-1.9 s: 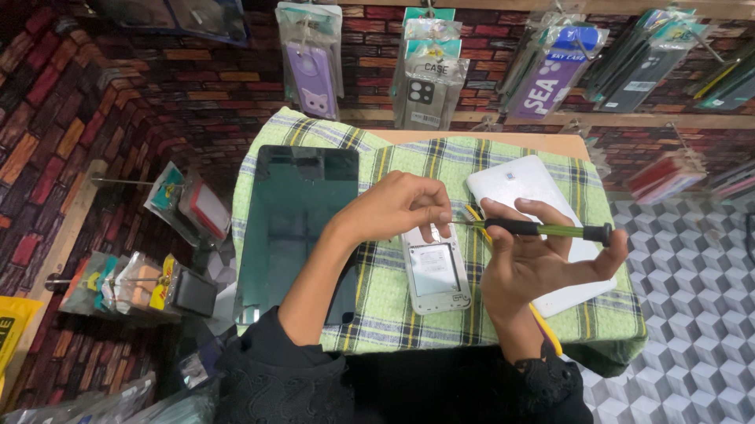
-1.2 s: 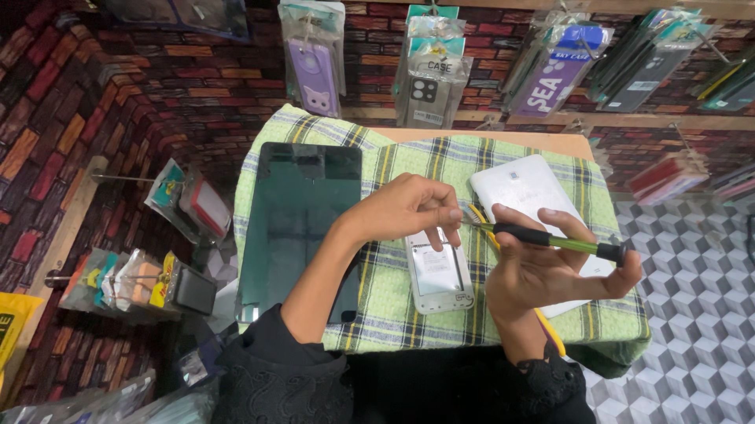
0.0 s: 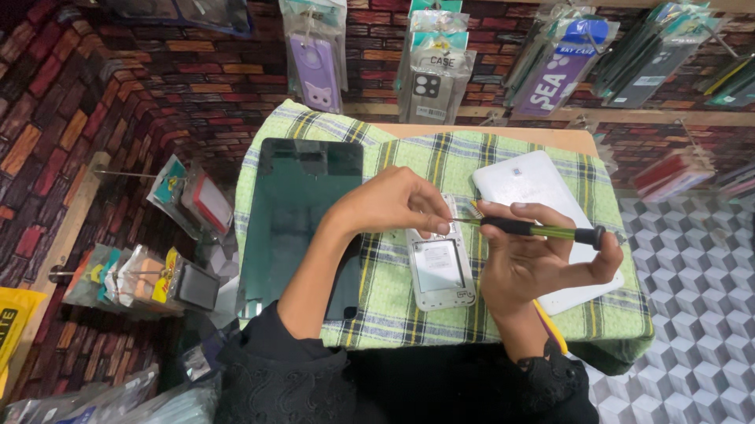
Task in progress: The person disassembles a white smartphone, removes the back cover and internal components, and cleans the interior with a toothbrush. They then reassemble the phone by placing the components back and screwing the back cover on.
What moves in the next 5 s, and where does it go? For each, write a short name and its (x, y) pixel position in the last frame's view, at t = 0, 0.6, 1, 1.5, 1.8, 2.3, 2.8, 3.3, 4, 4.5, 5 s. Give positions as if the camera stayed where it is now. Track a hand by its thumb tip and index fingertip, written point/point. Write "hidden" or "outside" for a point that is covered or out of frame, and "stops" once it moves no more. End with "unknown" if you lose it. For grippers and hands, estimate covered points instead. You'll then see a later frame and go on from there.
black and green screwdriver: (531, 228) (528, 226) (536, 232) (527, 229) (515, 221) (468, 220) (456, 224) (443, 222) stops
left hand: (445, 230)/(446, 220) (445, 224)/(451, 220) (443, 225)/(450, 222) (443, 229)/(451, 227) (445, 205)/(451, 204) (405, 150)/(391, 157) (404, 154)/(391, 159) (403, 165)/(389, 167) (387, 219)/(393, 207) (383, 218)/(387, 212) (389, 212)/(386, 205)
right hand: (491, 216)/(590, 237) (491, 218)/(592, 232) (496, 219)/(603, 243) (489, 221)/(590, 235) (484, 217)/(571, 213) (443, 225)/(500, 203) (430, 230)/(480, 209) (438, 229)/(465, 203) (435, 229)/(464, 200) (429, 236)/(470, 202) (426, 227)/(469, 198)

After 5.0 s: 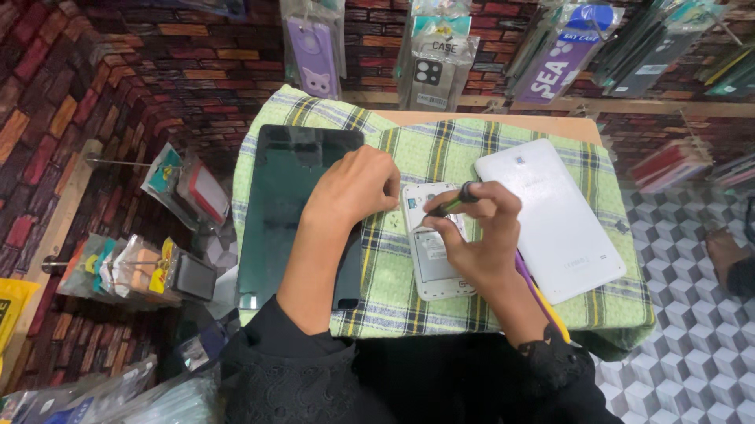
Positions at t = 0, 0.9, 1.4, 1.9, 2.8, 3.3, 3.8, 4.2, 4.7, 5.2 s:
black and green screwdriver: (442, 210) (440, 206) (446, 207) (445, 201) (514, 194) (515, 206) (500, 207) (473, 193) (469, 189) (472, 183)
left hand: (388, 202)/(385, 194) (382, 207)/(382, 201) (391, 198)/(394, 191) (390, 212)/(388, 202) (421, 198)/(433, 179) (421, 197)/(443, 173) (429, 205)/(446, 180) (418, 146)/(413, 142) (414, 153)/(408, 150) (421, 193)/(408, 188)
right hand: (427, 216)/(471, 186) (424, 221)/(465, 179) (429, 214)/(474, 182) (434, 214)/(473, 176) (490, 192)/(564, 194) (490, 202)/(570, 205) (480, 206)/(551, 209) (467, 194)/(509, 177) (473, 194)/(499, 171) (456, 195)/(504, 163)

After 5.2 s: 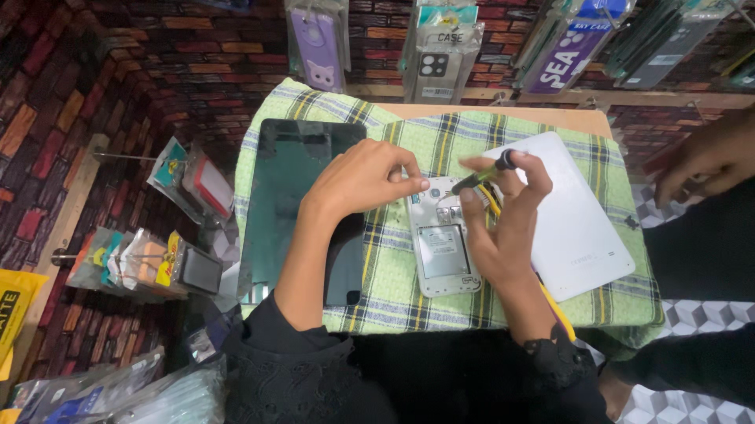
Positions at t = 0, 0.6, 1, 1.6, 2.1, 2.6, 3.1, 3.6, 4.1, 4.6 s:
black and green screwdriver: (475, 179) (478, 174) (466, 178) (458, 183) (462, 175) (467, 179) (469, 172) (463, 175) (462, 176) (458, 172)
black tablet: (303, 210) (303, 210) (303, 210) (303, 210) (303, 210) (303, 210) (303, 210) (303, 210) (303, 205) (289, 334)
left hand: (424, 189)/(411, 183) (403, 134)/(396, 131) (402, 137)/(396, 134) (397, 132)/(392, 129) (381, 116)/(374, 116) (360, 166)/(307, 116) (373, 169)/(318, 113) (366, 184)/(323, 118) (342, 155)/(278, 105) (269, 209)/(249, 212)
right hand: (460, 190)/(508, 159) (461, 186)/(514, 150) (461, 186)/(504, 149) (455, 190)/(501, 156) (458, 188)/(500, 151) (455, 184)/(501, 152) (460, 181)/(505, 144) (458, 192)/(499, 145) (444, 187)/(497, 151) (444, 180)/(487, 144)

